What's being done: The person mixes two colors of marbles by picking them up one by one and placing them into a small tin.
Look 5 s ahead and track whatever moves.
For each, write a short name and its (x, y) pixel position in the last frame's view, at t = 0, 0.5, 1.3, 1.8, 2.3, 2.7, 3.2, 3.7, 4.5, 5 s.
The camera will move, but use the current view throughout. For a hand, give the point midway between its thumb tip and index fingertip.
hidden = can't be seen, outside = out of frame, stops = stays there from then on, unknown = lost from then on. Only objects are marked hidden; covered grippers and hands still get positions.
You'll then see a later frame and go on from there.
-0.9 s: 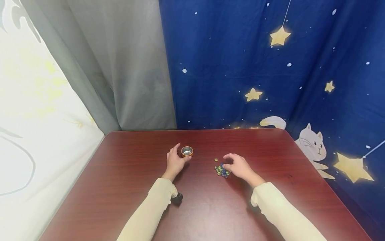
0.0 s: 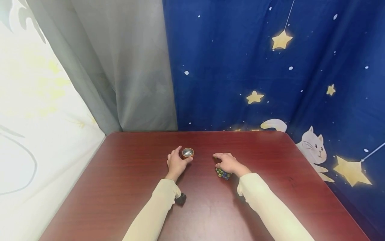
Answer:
yellow-green glass marble: hidden hidden (216, 159) (216, 159) (216, 160) (217, 161) (217, 160) (212, 161) (207, 162) (204, 163)
left hand: (183, 153) (185, 153) (185, 154) (185, 155) (185, 155) (185, 156) (185, 158) stops
right hand: (211, 161) (211, 161) (212, 160) (212, 161) (212, 162) (212, 162) (212, 161) (208, 160) (203, 162) (200, 163)

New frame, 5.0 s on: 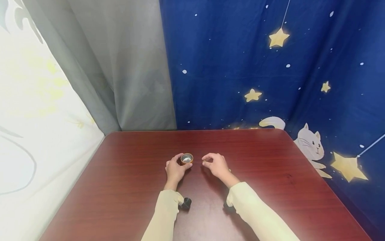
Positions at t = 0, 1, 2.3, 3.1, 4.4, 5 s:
yellow-green glass marble: (203, 161) (196, 161) (192, 160) (188, 161) hidden hidden
right hand: (199, 162) (192, 162) (187, 160) (188, 164) (191, 163) (202, 159)

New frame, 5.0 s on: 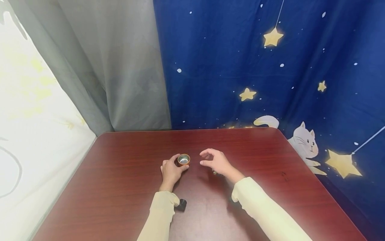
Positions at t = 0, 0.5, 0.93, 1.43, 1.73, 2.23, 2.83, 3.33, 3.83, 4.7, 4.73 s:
right hand: (197, 159) (203, 158) (209, 158) (214, 157) (218, 158) (221, 164) (222, 171) stops

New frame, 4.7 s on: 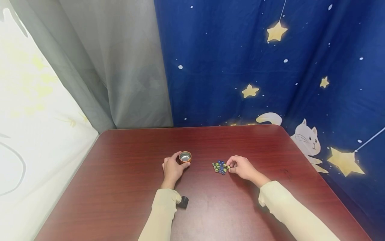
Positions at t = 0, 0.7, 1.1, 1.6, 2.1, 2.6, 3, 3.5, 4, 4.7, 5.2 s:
yellow-green glass marble: (229, 167) (228, 163) (226, 161) (223, 161) (219, 159) (214, 159) (212, 160) (207, 160) (204, 161) (199, 161) (196, 161)
right hand: (225, 169) (224, 164) (222, 163) (219, 162) (215, 161) (211, 161) (208, 162) (204, 163) (200, 162) (195, 162) (191, 162)

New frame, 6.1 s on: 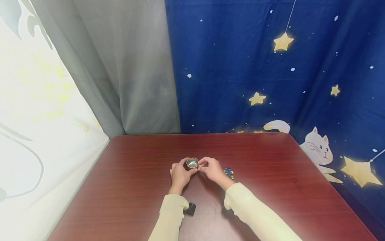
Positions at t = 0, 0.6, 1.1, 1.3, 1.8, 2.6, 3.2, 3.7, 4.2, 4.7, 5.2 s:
yellow-green glass marble: (200, 166) (199, 166) (197, 164) (196, 162) (196, 161) (193, 162) hidden hidden hidden hidden hidden
right hand: (195, 167) (194, 167) (193, 165) (192, 163) (191, 162) (191, 164) (192, 166) (193, 167) (197, 166) (203, 165) (208, 164)

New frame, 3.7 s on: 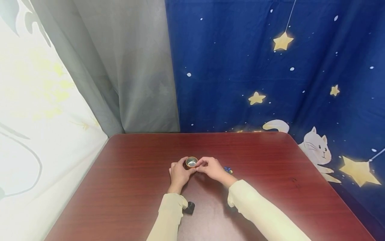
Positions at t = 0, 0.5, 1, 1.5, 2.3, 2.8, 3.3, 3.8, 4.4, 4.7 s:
right hand: (193, 168) (197, 167) (203, 167) (208, 166) (221, 164) (227, 166) (229, 169) (229, 172) stops

